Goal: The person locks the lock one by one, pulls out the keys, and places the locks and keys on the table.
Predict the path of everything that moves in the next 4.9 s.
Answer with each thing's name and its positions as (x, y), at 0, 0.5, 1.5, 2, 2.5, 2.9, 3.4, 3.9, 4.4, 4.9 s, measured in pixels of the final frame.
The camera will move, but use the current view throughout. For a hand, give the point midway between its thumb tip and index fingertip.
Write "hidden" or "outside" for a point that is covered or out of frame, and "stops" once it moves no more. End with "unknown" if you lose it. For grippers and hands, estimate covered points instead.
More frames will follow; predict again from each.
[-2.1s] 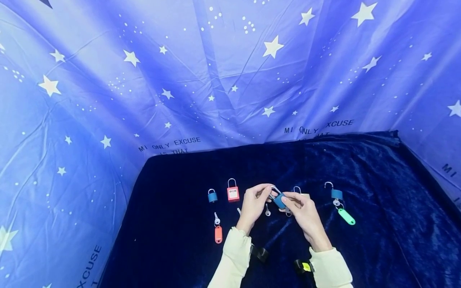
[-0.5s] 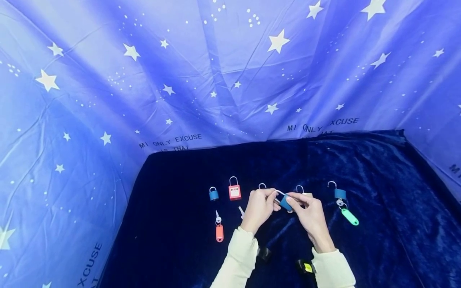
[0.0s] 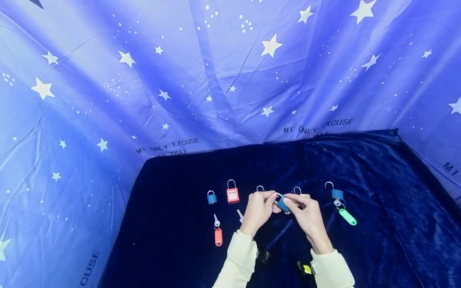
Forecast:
blue padlock: (283, 204) (283, 202) (278, 194) (281, 192) (282, 190) (282, 189) (282, 188) (274, 183) (277, 186) (280, 190)
silver key: (287, 212) (288, 211) (282, 204) (283, 204) (284, 201) (284, 201) (284, 201) (284, 200) (286, 202) (287, 205)
left hand: (285, 198) (285, 191) (278, 188) (284, 186) (286, 186) (285, 185) (284, 183) (277, 180) (280, 183) (284, 186)
right hand: (290, 198) (292, 196) (289, 202) (290, 203) (291, 201) (290, 201) (291, 200) (291, 201) (293, 203) (294, 209)

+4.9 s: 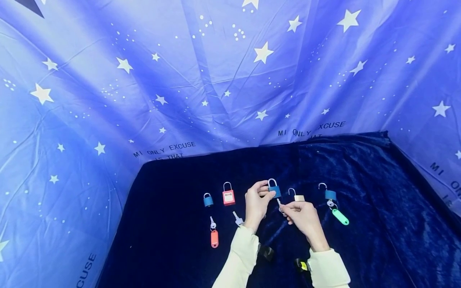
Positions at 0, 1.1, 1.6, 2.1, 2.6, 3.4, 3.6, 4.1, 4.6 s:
left hand: (278, 186) (278, 191) (277, 192) (281, 190) (293, 188) (303, 197) (305, 199) (307, 202) (304, 197)
right hand: (288, 209) (289, 215) (290, 215) (297, 209) (308, 202) (308, 201) (308, 201) (311, 202) (309, 198)

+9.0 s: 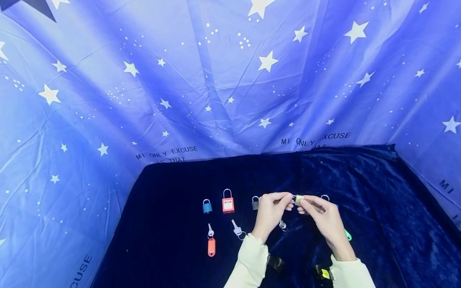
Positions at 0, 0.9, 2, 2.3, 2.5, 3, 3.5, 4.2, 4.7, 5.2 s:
right hand: (307, 200) (307, 202) (308, 203) (308, 203) (310, 203) (311, 203) (311, 206) (307, 209) stops

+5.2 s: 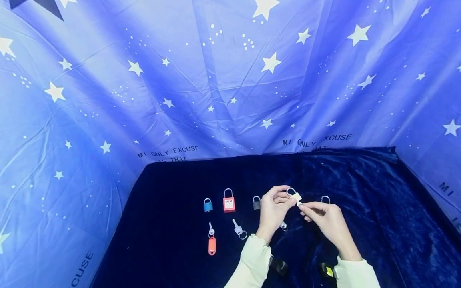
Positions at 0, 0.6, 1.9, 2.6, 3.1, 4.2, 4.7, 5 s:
small brass padlock: (296, 197) (295, 197) (280, 185) (285, 183) (293, 193) (296, 202) stops
small silver keys on ring: (299, 205) (300, 205) (314, 204) (314, 204) (309, 210) (302, 216) stops
left hand: (300, 195) (299, 195) (286, 185) (290, 181) (298, 191) (302, 198) stops
right hand: (307, 209) (308, 209) (322, 209) (323, 209) (317, 214) (311, 223) stops

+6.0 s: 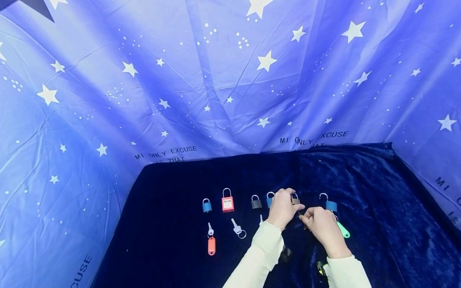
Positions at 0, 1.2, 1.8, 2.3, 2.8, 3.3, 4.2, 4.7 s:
key with green tag: (344, 230) (344, 230) hidden hidden hidden (332, 214) (333, 225) (329, 228)
left hand: (306, 200) (307, 202) (304, 198) (304, 192) (314, 196) (326, 203) (333, 207) (333, 208)
right hand: (309, 222) (312, 222) (315, 219) (328, 212) (338, 209) stops

